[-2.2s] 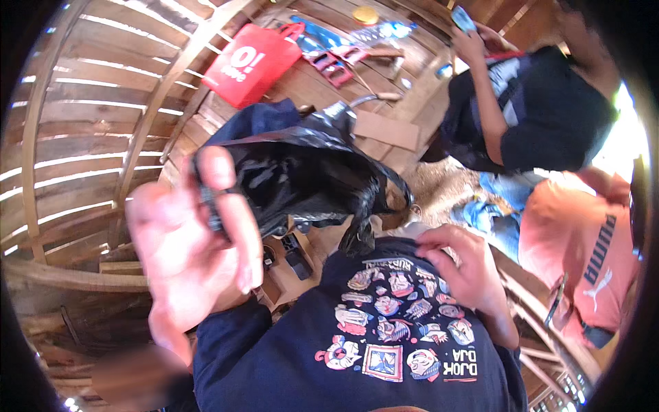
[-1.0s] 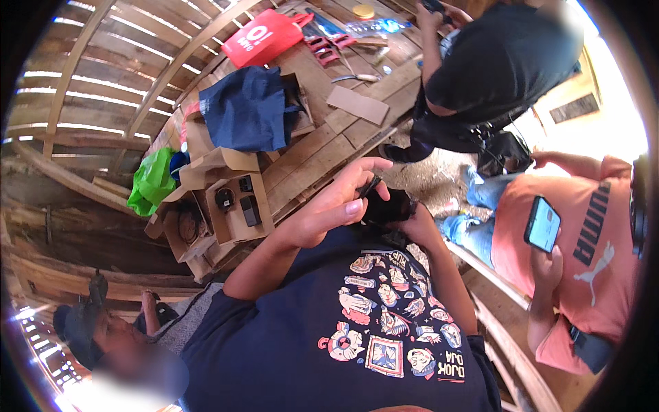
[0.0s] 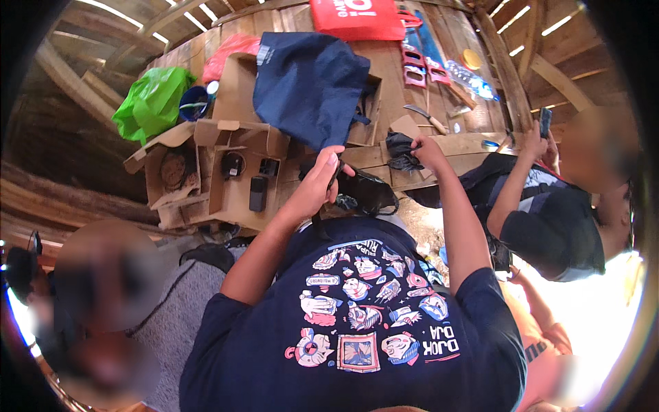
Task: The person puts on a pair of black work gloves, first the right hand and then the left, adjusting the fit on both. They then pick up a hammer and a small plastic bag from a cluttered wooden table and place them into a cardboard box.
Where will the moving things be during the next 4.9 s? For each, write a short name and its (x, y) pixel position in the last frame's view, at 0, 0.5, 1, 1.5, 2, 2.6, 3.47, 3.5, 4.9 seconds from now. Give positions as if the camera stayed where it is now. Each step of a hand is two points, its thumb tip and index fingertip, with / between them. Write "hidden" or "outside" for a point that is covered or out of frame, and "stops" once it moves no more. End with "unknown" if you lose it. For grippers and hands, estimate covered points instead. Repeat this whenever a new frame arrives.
black plastic carrier bag: (360, 192) (332, 192) (318, 192) (318, 191) (317, 181) (281, 180) stops
black work glove with red trim: hidden hidden hidden hidden (391, 140) (371, 152) (357, 130) (355, 127) (313, 164)
black work glove with red trim: hidden hidden hidden hidden (370, 155) (332, 157) (296, 152) (296, 152) hidden
left hand: (331, 155)/(344, 150) (312, 166)/(318, 156) (275, 166)/(291, 157) (283, 148)/(297, 145) (294, 150)/(266, 139) (317, 145)/(328, 146) (346, 173)/(333, 151) (352, 171)/(338, 148) (285, 149)/(299, 140)
right hand: (411, 154)/(412, 148) (343, 193)/(339, 191) (312, 177)/(311, 168) (329, 184)/(327, 177) (398, 147)/(393, 131) (370, 168)/(384, 137) (374, 148)/(371, 115) (371, 147)/(366, 114) (364, 104)/(366, 120)

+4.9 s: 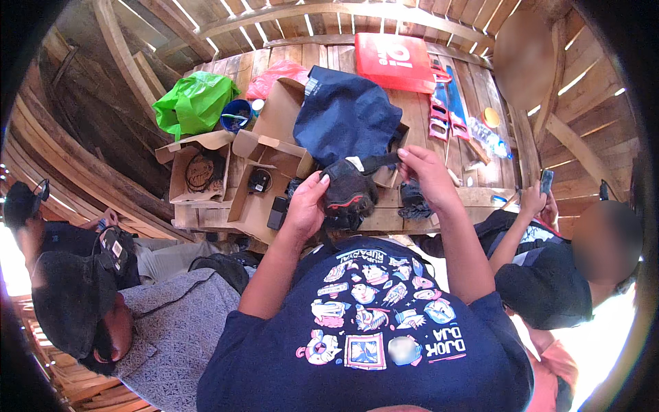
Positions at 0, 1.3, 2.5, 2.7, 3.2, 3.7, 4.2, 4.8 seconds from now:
black work glove with red trim: (348, 194) (346, 182) (350, 164) (349, 167) (360, 150) (374, 148) (375, 150) (387, 171)
left hand: (325, 175)/(338, 170) (343, 180)/(349, 175) (361, 170)/(364, 172) (367, 175)/(366, 175) (374, 176)/(369, 178) (379, 183)/(375, 190) (374, 186)/(364, 179) (376, 183)/(380, 171)
right hand: (401, 151)/(400, 165) (349, 199)/(351, 196) (363, 187)/(362, 179) (366, 181)/(361, 169) (374, 163)/(369, 160) (381, 161)/(373, 161) (373, 184)/(374, 185) (377, 197)/(380, 198)

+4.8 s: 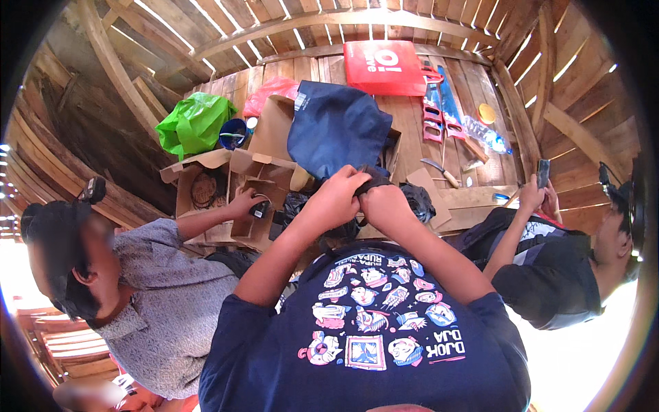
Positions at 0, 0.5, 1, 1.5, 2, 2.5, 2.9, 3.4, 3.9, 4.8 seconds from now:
black work glove with red trim: (373, 178) (384, 155) (397, 124) (383, 125) (373, 122) (349, 132) (343, 148) (346, 149) (347, 159) (349, 145)
left hand: (361, 191)/(364, 178) (382, 195)/(378, 192) (337, 173)/(325, 162) (402, 194)/(372, 179) (381, 181)/(371, 183) (373, 186)/(361, 188) (372, 192)/(363, 193) (373, 202)/(367, 201) (367, 203)/(358, 203) (365, 191)/(353, 194)
right hand: (366, 204)/(369, 206) (377, 207)/(376, 203) (428, 141)/(404, 124) (429, 142)/(394, 126) (400, 121)/(375, 107) (360, 116)/(330, 100) (347, 132)/(313, 124) (345, 131)/(319, 118) (348, 151)/(327, 136) (322, 147)/(325, 127)

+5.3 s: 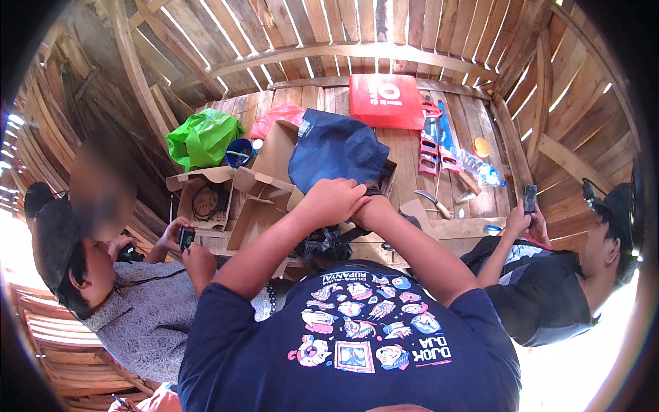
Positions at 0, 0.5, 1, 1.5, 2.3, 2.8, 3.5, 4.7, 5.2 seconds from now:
black work glove with red trim: (371, 193) (381, 158) (392, 117) (400, 134) (422, 133) (426, 141) (447, 139) (386, 175) (383, 177)
left hand: (365, 201)/(355, 194) (375, 208)/(377, 202) (393, 162)/(367, 142) (403, 199)/(393, 197) (412, 180)/(389, 174) (394, 181)/(393, 171) (409, 197)/(406, 190) (396, 213)/(399, 184) (396, 218)/(406, 205)
right hand: (351, 213)/(347, 207) (345, 205)/(338, 191) (367, 106)/(368, 89) (371, 117)/(371, 98) (405, 114)/(406, 90) (408, 111)/(422, 82) (491, 109)/(460, 74) (353, 190)/(344, 174) (357, 196)/(348, 177)

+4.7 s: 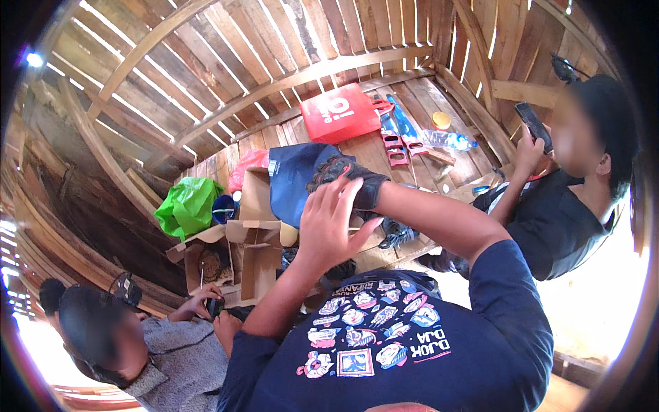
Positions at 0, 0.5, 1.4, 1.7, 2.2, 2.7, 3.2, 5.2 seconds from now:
black work glove with red trim: (350, 181) (348, 184) (361, 180) (361, 180) (360, 200) (344, 255) (401, 223) (359, 213)
black work glove with red trim: hidden hidden hidden hidden hidden hidden (306, 242) (307, 217)
left hand: (368, 210)/(358, 183) (370, 214)/(373, 200) (368, 230)/(381, 218) (369, 228)/(375, 219) (376, 238)/(376, 228) (370, 268)/(371, 242) (294, 182)/(298, 184) (287, 211)/(293, 206)
right hand: (330, 206)/(317, 194) (334, 210)/(321, 196) (337, 192)/(322, 179) (340, 190)/(328, 181) (342, 219)/(341, 214) (345, 238)/(348, 234) (395, 216)/(388, 218) (332, 218)/(321, 198)

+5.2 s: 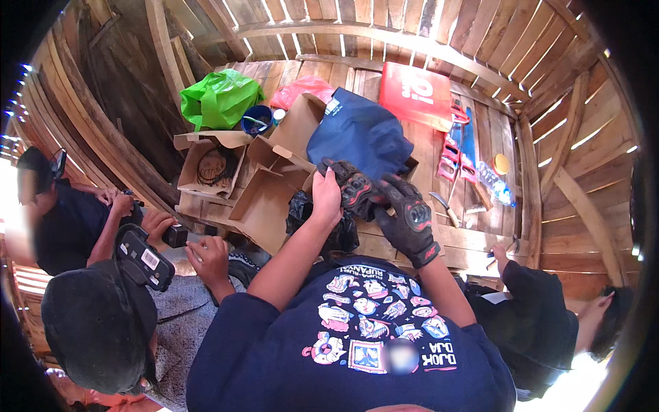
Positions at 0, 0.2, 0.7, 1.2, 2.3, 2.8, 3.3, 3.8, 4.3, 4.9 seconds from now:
black work glove with red trim: (409, 219) (410, 222) (406, 225) (414, 231) (413, 222) (393, 222) (370, 205) (372, 210) (449, 215) (458, 182)
black work glove with red trim: (352, 188) (356, 186) (372, 216) (382, 220) (379, 210) (384, 195) (401, 178) (401, 170) (403, 174) (376, 180)
left hand: (331, 167)/(340, 165) (337, 162)/(347, 166) (377, 188)/(384, 201) (383, 188)/(389, 200) (381, 228)/(382, 213) (369, 210)/(381, 208) (383, 190)/(399, 185) (378, 178)/(396, 168) (380, 173)/(410, 149) (354, 172)/(373, 148)
right hand: (380, 208)/(382, 183) (383, 212)/(380, 193) (377, 213)/(380, 207) (395, 218)/(390, 208) (392, 208)/(395, 199) (377, 206)/(381, 194) (360, 183)/(372, 177) (357, 195)/(361, 187) (436, 185)/(440, 159) (425, 153)/(417, 145)

